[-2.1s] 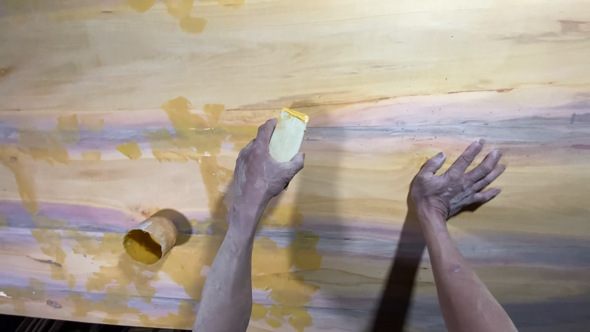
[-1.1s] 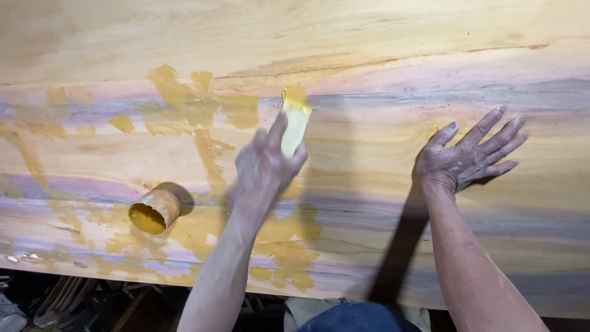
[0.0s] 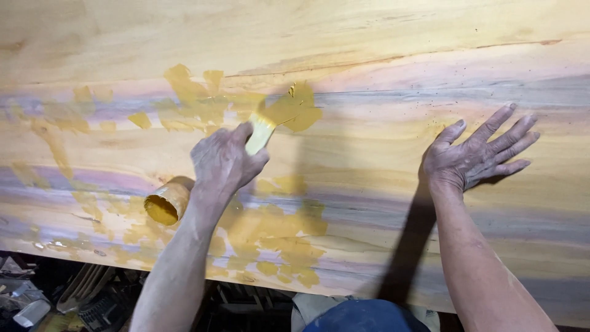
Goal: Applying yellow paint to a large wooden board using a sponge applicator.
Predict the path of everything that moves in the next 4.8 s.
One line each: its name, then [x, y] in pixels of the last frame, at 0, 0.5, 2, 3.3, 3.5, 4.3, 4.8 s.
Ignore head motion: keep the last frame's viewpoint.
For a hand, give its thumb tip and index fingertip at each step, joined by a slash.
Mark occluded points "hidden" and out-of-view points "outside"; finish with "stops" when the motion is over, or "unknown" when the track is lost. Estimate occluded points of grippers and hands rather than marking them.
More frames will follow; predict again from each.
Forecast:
pale yellow flat paint applicator: [259, 135] [271, 122] [300, 120] [342, 96] [339, 123] [340, 116] [341, 111]
left hand: [260, 151]/[249, 140] [282, 130]/[261, 133] [303, 132]/[289, 136] [357, 113]/[330, 84] [355, 127]/[327, 109] [326, 89]/[330, 90] [346, 117]/[324, 110]

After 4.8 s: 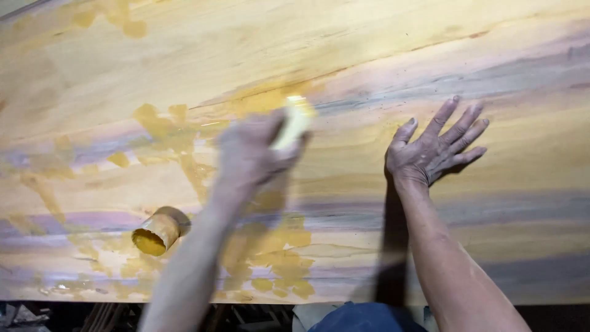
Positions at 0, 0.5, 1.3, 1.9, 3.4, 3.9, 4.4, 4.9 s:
pale yellow flat paint applicator: [292, 126] [316, 105] [326, 96] [357, 130] [309, 164] [209, 167] [286, 142] [298, 118]
left hand: [298, 132]/[276, 127] [318, 126]/[308, 98] [339, 107]/[322, 125] [369, 144]/[345, 117] [320, 175]/[301, 166] [216, 183]/[202, 162] [292, 154]/[271, 143] [307, 130]/[287, 118]
right hand: [408, 122]/[456, 96] [406, 120]/[452, 96] [478, 135]/[524, 109] [510, 138]/[566, 116] [511, 135]/[569, 117] [516, 136]/[568, 119] [520, 134]/[536, 138] [517, 132]/[571, 115]

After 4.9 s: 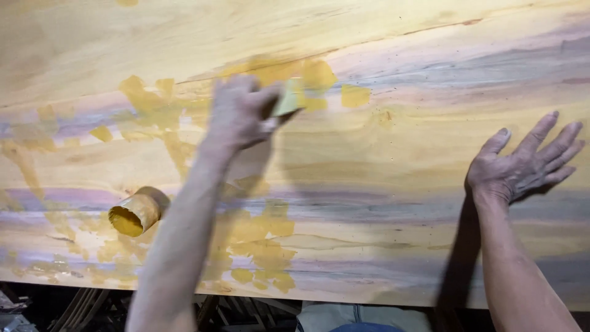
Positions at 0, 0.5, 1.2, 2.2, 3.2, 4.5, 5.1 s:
pale yellow flat paint applicator: [286, 100] [312, 94] [343, 111] [358, 108] [352, 97] [355, 68] [354, 114]
left hand: [294, 113]/[275, 99] [301, 115]/[303, 87] [347, 130]/[330, 99] [368, 129]/[347, 103] [366, 115]/[336, 88] [362, 88]/[342, 78] [365, 122]/[340, 106]

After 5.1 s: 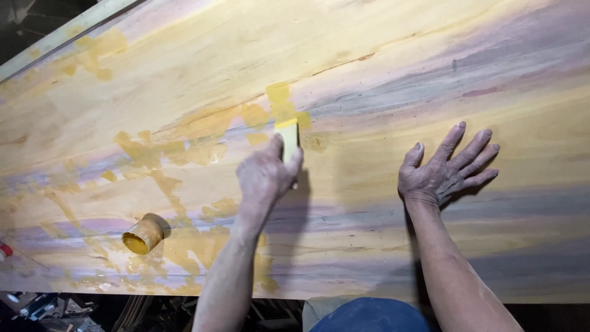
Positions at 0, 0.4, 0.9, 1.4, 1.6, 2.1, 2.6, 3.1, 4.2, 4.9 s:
pale yellow flat paint applicator: [289, 142] [286, 139] [276, 112] [303, 86] [312, 103] [300, 96] [295, 94] [306, 100] [293, 137] [308, 120]
left hand: [297, 148]/[277, 136] [289, 136]/[277, 152] [282, 117]/[272, 122] [316, 101]/[293, 87] [326, 115]/[299, 91] [289, 94]/[288, 79] [313, 110]/[291, 82] [318, 116]/[299, 115] [302, 158]/[282, 127] [313, 156]/[308, 115]

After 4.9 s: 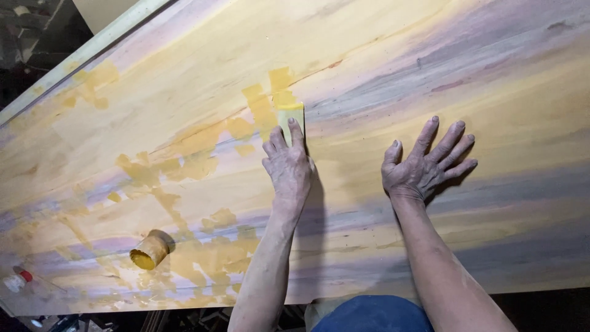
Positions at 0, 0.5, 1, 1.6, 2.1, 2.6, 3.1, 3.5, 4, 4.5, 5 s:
pale yellow flat paint applicator: [291, 125] [274, 97] [291, 129] [302, 163] [291, 147] [289, 163] [294, 160] [301, 187] [297, 162] [305, 193] [295, 154]
left hand: [301, 159]/[291, 121] [278, 127]/[274, 102] [304, 156]/[297, 139] [308, 180]/[299, 152] [304, 170]/[290, 152] [301, 187]/[294, 165] [310, 176]/[291, 156] [312, 207]/[299, 183] [292, 176]/[282, 158] [307, 209]/[295, 188] [308, 176]/[291, 155]

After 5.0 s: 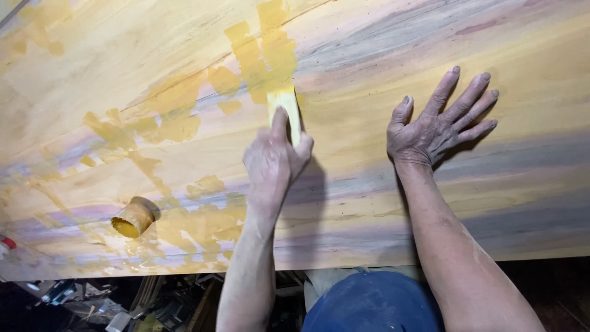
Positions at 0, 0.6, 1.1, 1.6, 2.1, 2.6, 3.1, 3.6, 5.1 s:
pale yellow flat paint applicator: [287, 113] [297, 124] [274, 119] [305, 150] [294, 119] [254, 83] [236, 70] [259, 105] [142, 272]
left hand: [301, 139]/[282, 115] [313, 146]/[291, 118] [294, 137]/[273, 115] [317, 164]/[298, 141] [313, 143]/[289, 114] [277, 104]/[249, 81] [250, 91]/[226, 67] [266, 123]/[247, 97] [149, 277]/[143, 266]
right hand: [409, 94]/[458, 69] [408, 96]/[454, 69] [407, 97]/[453, 69] [409, 95]/[455, 68] [406, 95]/[453, 67] [407, 99]/[454, 69] [409, 97]/[455, 69] [406, 100]/[454, 69] [381, 150]/[417, 118]

